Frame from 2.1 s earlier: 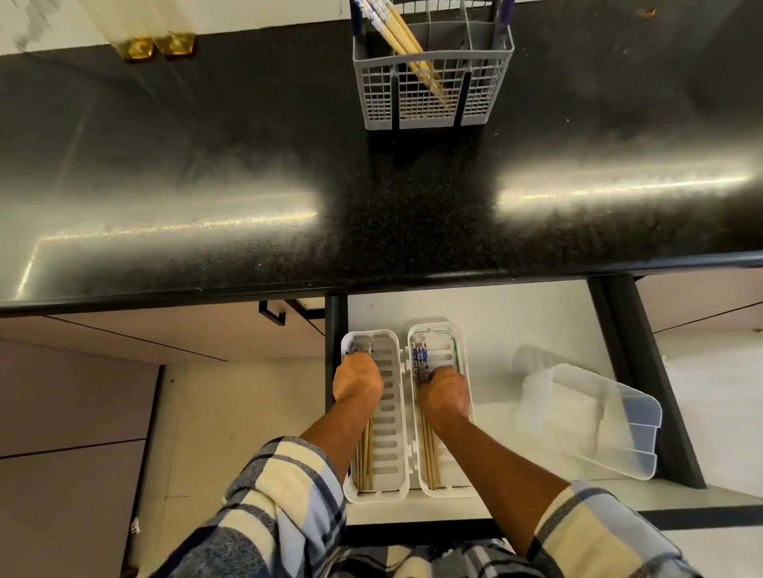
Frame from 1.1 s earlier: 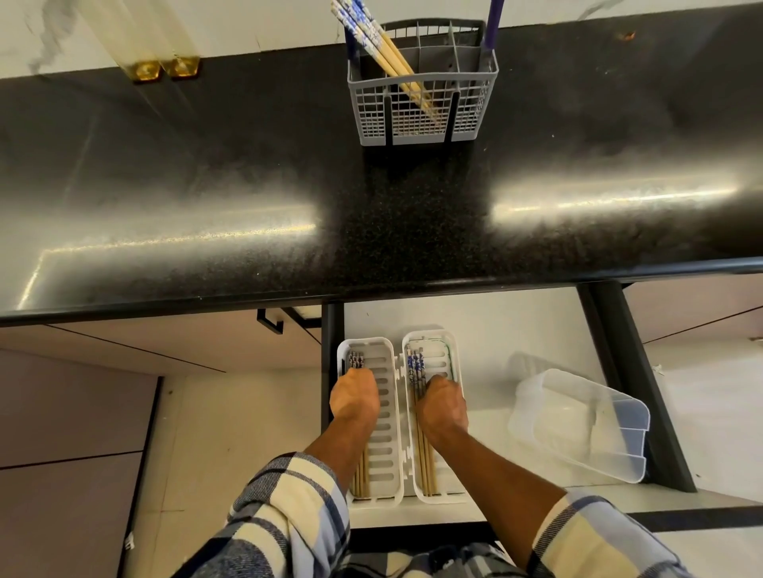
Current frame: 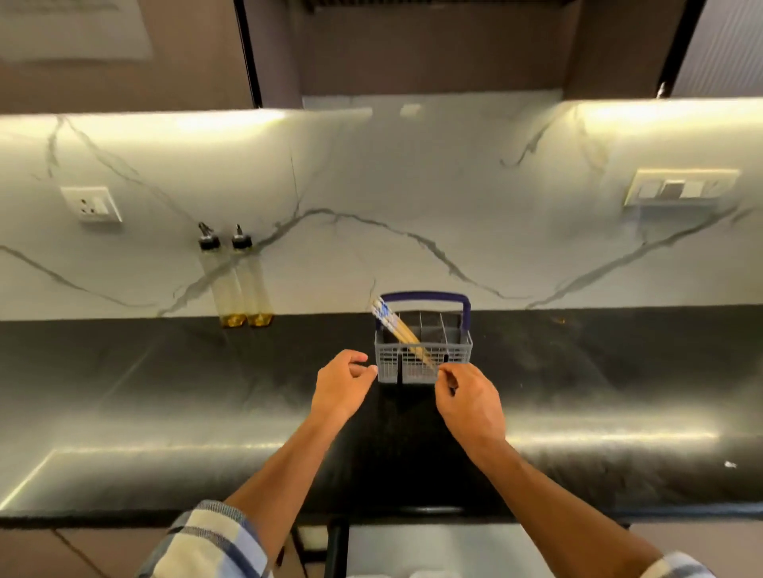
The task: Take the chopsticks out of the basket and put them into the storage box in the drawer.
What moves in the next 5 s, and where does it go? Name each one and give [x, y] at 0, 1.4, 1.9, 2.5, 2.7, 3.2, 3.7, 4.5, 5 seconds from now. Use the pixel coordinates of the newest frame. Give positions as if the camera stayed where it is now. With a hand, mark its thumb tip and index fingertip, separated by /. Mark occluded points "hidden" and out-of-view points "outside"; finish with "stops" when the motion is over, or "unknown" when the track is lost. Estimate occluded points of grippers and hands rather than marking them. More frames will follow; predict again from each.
pair of wooden chopsticks with blue-patterned tops: hidden [394, 327] [372, 307] [364, 307] [375, 371] outside outside stops
pair of wooden chopsticks with blue-patterned tops: hidden [402, 328] [405, 300] [418, 295] [425, 377] outside outside stops
left hand: [374, 364]/[368, 359] [387, 321]/[392, 330] [355, 292]/[357, 294] [361, 273]/[361, 276] [373, 332]/[376, 333] [388, 554]/[387, 557] outside stops
right hand: [438, 371]/[437, 370] [400, 320]/[395, 321] [399, 292]/[398, 288] [417, 278]/[415, 276] [425, 358]/[420, 357] outside outside outside outside

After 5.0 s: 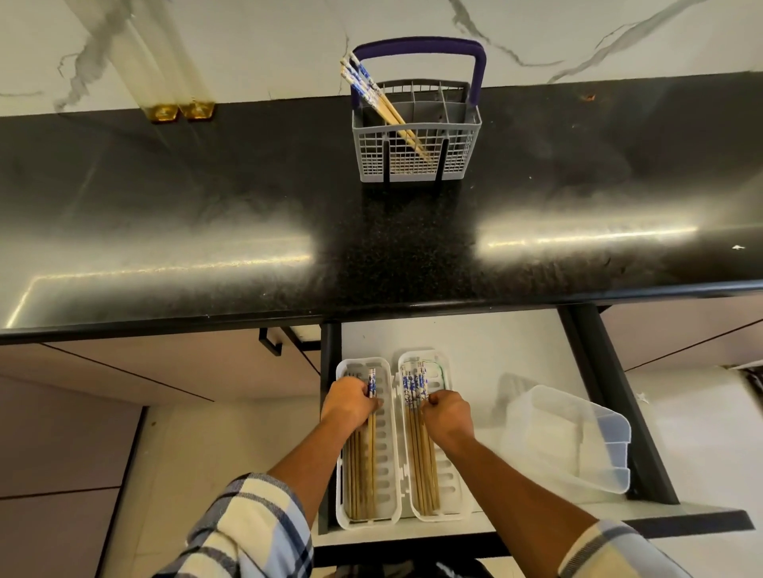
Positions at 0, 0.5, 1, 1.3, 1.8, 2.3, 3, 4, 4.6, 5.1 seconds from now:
left hand: [378, 402]/[371, 406] [361, 391]/[360, 393] [354, 389]/[358, 393] [356, 387]/[358, 390] [364, 396]/[366, 401] [361, 408]/[362, 409] [374, 406]/[370, 402] [360, 128]/[322, 96] [365, 96]/[343, 102] [371, 100]/[374, 98]
right hand: [428, 403]/[427, 409] [425, 400]/[428, 401] [422, 398]/[427, 397] [420, 401]/[426, 395] [421, 409]/[426, 401] [422, 416]/[426, 406] [423, 417]/[425, 407] [413, 126]/[424, 104] [396, 94]/[394, 93] [380, 106]/[375, 109]

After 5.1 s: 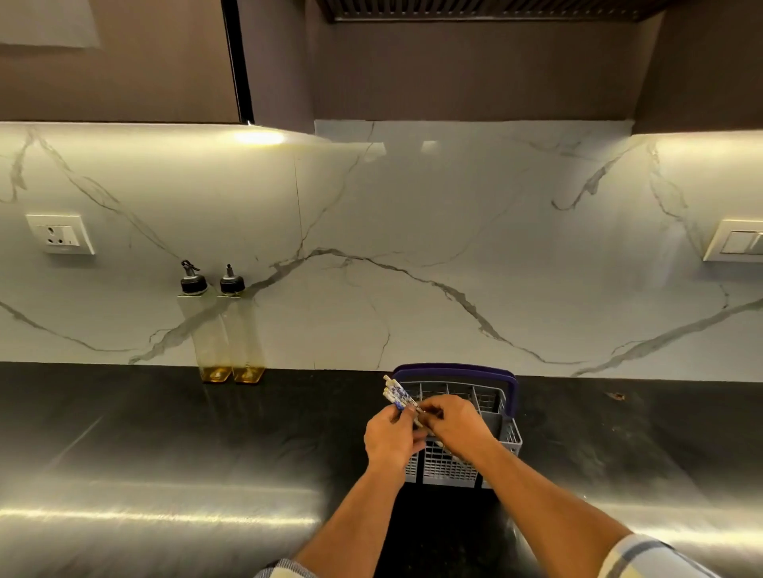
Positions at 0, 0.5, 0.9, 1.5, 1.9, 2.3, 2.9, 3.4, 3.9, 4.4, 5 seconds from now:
pair of wooden chopsticks with blue-patterned tops: [412, 420] [416, 414] [402, 399] [317, 402] outside outside outside outside outside outside outside
pair of wooden chopsticks with blue-patterned tops: [421, 416] [429, 412] [432, 392] [488, 398] outside outside outside outside outside outside outside
left hand: [410, 411]/[413, 408] [408, 397]/[415, 396] [385, 369]/[393, 381] [290, 360]/[299, 357] outside outside outside outside outside outside outside
right hand: [418, 417]/[413, 418] [422, 402]/[416, 401] [423, 381]/[423, 373] [484, 382]/[481, 377] outside outside outside outside outside outside outside

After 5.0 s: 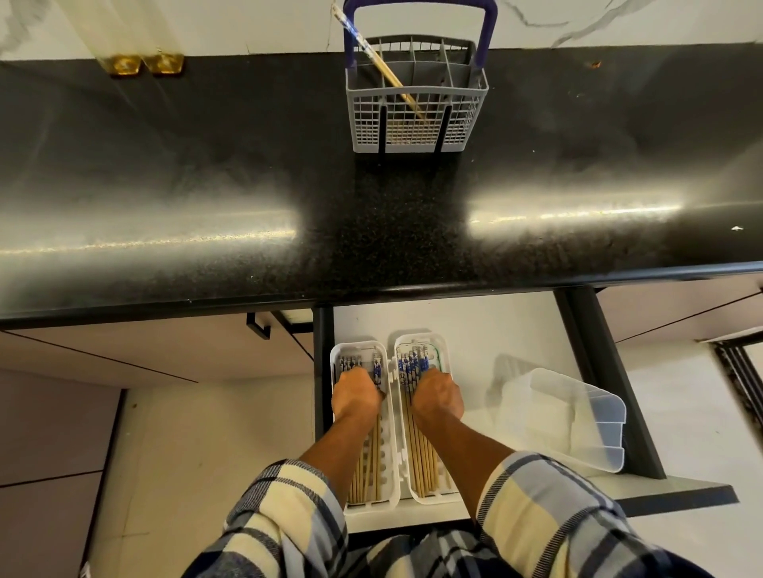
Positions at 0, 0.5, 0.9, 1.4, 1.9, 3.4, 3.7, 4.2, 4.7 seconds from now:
left hand: [367, 385]/[368, 389] [363, 386]/[365, 388] [356, 385]/[360, 388] [356, 390]/[360, 391] [361, 405]/[361, 404] [382, 403]/[364, 414] [372, 229]/[337, 260] [368, 57]/[344, 72] [376, 54]/[377, 56]
right hand: [424, 382]/[429, 384] [422, 389]/[427, 387] [420, 392]/[422, 393] [419, 394]/[422, 393] [420, 398]/[422, 395] [418, 402]/[416, 394] [417, 241]/[422, 252] [413, 66]/[414, 72] [378, 68]/[378, 65]

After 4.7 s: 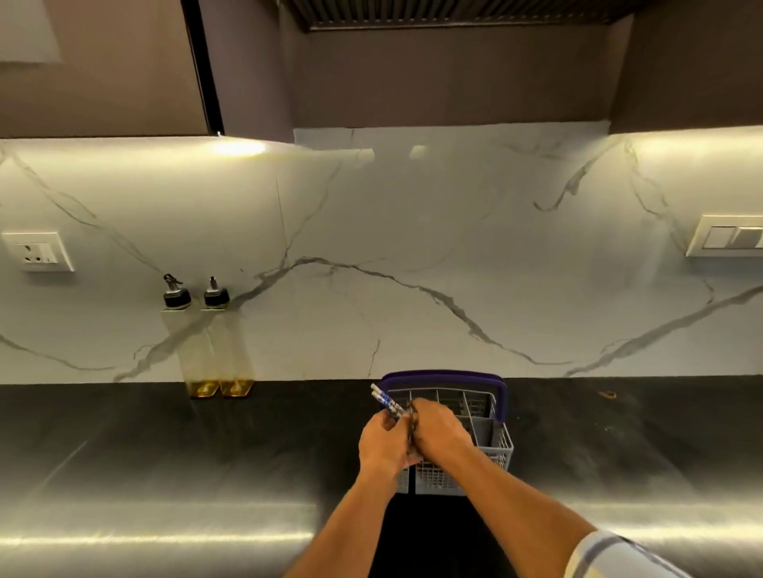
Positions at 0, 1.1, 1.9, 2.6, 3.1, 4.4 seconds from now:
single wooden chopstick with blue-patterned top: [405, 423] [430, 415] outside outside outside outside
single wooden chopstick with blue-patterned top: [414, 421] [450, 387] outside outside outside outside
left hand: [406, 417]/[407, 416] [429, 365]/[429, 365] outside outside outside outside
right hand: [408, 425]/[408, 420] [450, 372]/[447, 364] outside outside outside outside

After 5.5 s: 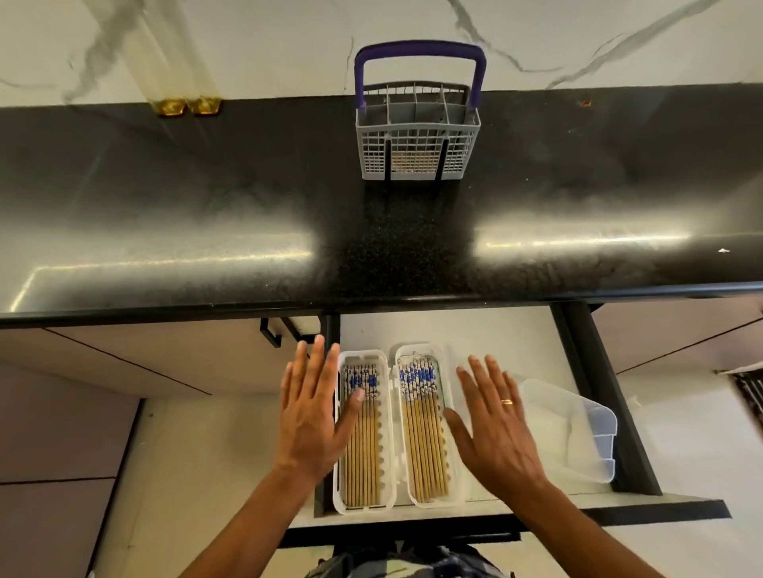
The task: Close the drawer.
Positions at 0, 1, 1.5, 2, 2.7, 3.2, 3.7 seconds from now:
kitchen drawer with black rails: [475, 417] [475, 417] [463, 383] [454, 348] [446, 329] [443, 329] [440, 324]
left hand: [357, 389]/[332, 344] [403, 488]/[367, 437] [397, 435]/[370, 388] [390, 349]/[364, 310] [390, 321]/[367, 283] [378, 337]/[368, 283] [376, 325]/[370, 278]
right hand: [449, 409]/[462, 365] [533, 471]/[549, 422] [519, 420]/[539, 372] [501, 337]/[524, 297] [497, 313]/[517, 275] [497, 322]/[517, 278] [496, 315]/[514, 277]

